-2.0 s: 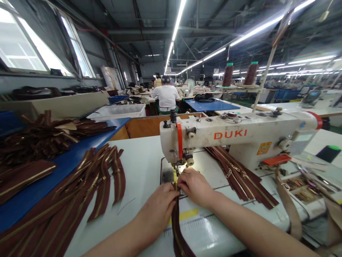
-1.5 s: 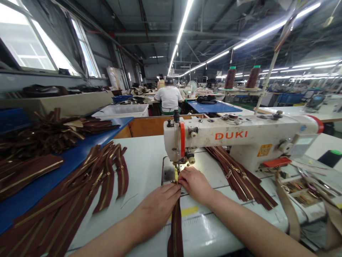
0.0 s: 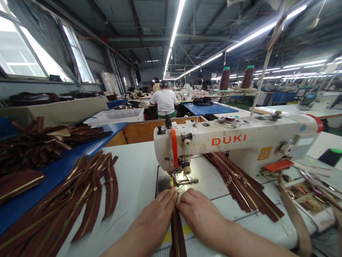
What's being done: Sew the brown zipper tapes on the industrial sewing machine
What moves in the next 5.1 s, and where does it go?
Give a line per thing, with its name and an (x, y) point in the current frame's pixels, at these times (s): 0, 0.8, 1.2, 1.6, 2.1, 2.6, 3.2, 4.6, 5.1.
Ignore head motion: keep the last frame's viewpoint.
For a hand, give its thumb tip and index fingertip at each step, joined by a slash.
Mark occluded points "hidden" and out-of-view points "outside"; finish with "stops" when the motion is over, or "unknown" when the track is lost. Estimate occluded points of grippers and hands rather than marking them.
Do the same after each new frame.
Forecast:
brown zipper tape with gold teeth: (177, 234) (169, 238) (167, 247) (167, 244) (169, 244) (175, 247) (177, 239) (179, 236) (179, 235)
left hand: (166, 210)/(178, 197) (165, 220)/(178, 205) (163, 222)/(177, 207) (161, 223)/(177, 209) (165, 220)/(178, 208) (173, 208)/(181, 196) (174, 201)/(180, 192) (173, 199)/(179, 191) (173, 196)/(180, 191)
right hand: (179, 213)/(178, 213) (178, 217)/(175, 221) (179, 195)/(175, 197) (177, 193)/(175, 197) (177, 189)/(175, 193) (181, 208)/(180, 210) (180, 202)/(180, 203) (180, 199)/(179, 199) (180, 200)/(179, 199)

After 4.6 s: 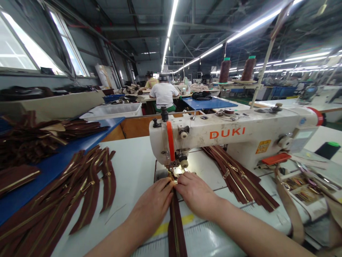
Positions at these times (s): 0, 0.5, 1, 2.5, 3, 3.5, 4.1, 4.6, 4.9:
brown zipper tape with gold teeth: (176, 227) (176, 226) (176, 225) (176, 222) (176, 224) (178, 229) (181, 232) (181, 229) (180, 226)
left hand: (170, 192)/(176, 184) (170, 189)/(178, 184) (171, 187)/(176, 187) (169, 189)/(175, 186) (170, 190)/(175, 186) (171, 193)/(176, 185) (181, 253)/(192, 234) (182, 248)/(192, 240) (182, 246)/(191, 247)
right hand: (177, 192)/(176, 192) (177, 193)/(176, 192) (177, 193)/(177, 193) (178, 193)/(177, 193) (178, 192)/(176, 192) (180, 191)/(177, 191) (189, 221)/(184, 232) (186, 222)/(179, 225) (185, 229)/(182, 227)

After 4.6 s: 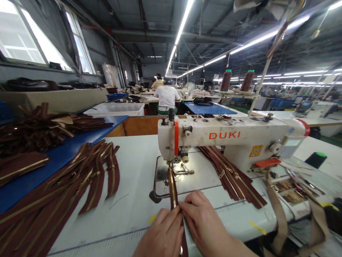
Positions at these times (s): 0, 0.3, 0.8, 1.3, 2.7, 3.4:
brown zipper tape with gold teeth: (178, 216) (178, 215) (177, 218) (177, 220) (176, 207) (173, 199)
left hand: (180, 230)/(187, 227) (179, 228)/(186, 232) (172, 211)/(181, 210) (172, 212)/(180, 212) (169, 207)/(179, 201) (170, 189)/(176, 181)
right hand: (183, 211)/(177, 214) (181, 219)/(179, 217) (183, 219)/(180, 215) (184, 218)/(182, 218) (183, 212)/(181, 212) (179, 187)/(178, 187)

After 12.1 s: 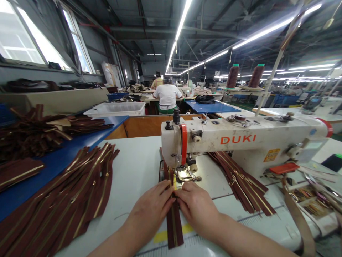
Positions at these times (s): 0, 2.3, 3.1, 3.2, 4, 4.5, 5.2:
brown zipper tape with gold teeth: (172, 194) (176, 185) stops
left hand: (172, 198)/(177, 189) (178, 194)/(180, 183) (179, 194)/(180, 183) (179, 194)/(180, 183) (178, 196)/(181, 185) stops
right hand: (180, 199)/(176, 201) (173, 170)/(172, 169) stops

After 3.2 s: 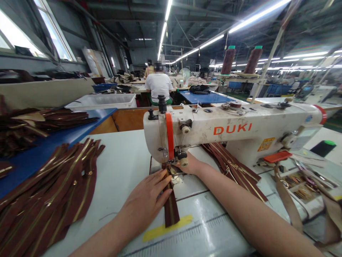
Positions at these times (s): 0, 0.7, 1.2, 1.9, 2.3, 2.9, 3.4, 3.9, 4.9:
brown zipper tape with gold teeth: (168, 181) (167, 181) (168, 178) (169, 180) (167, 182) (167, 188) (168, 185) (168, 186) (167, 181)
left hand: (170, 190)/(172, 178) (169, 191)/(172, 179) (169, 191)/(171, 179) (168, 191)/(172, 181) (170, 208)/(173, 191) (169, 241)/(179, 223) (167, 245)/(181, 229) (170, 239)/(184, 226) (170, 244)/(180, 224)

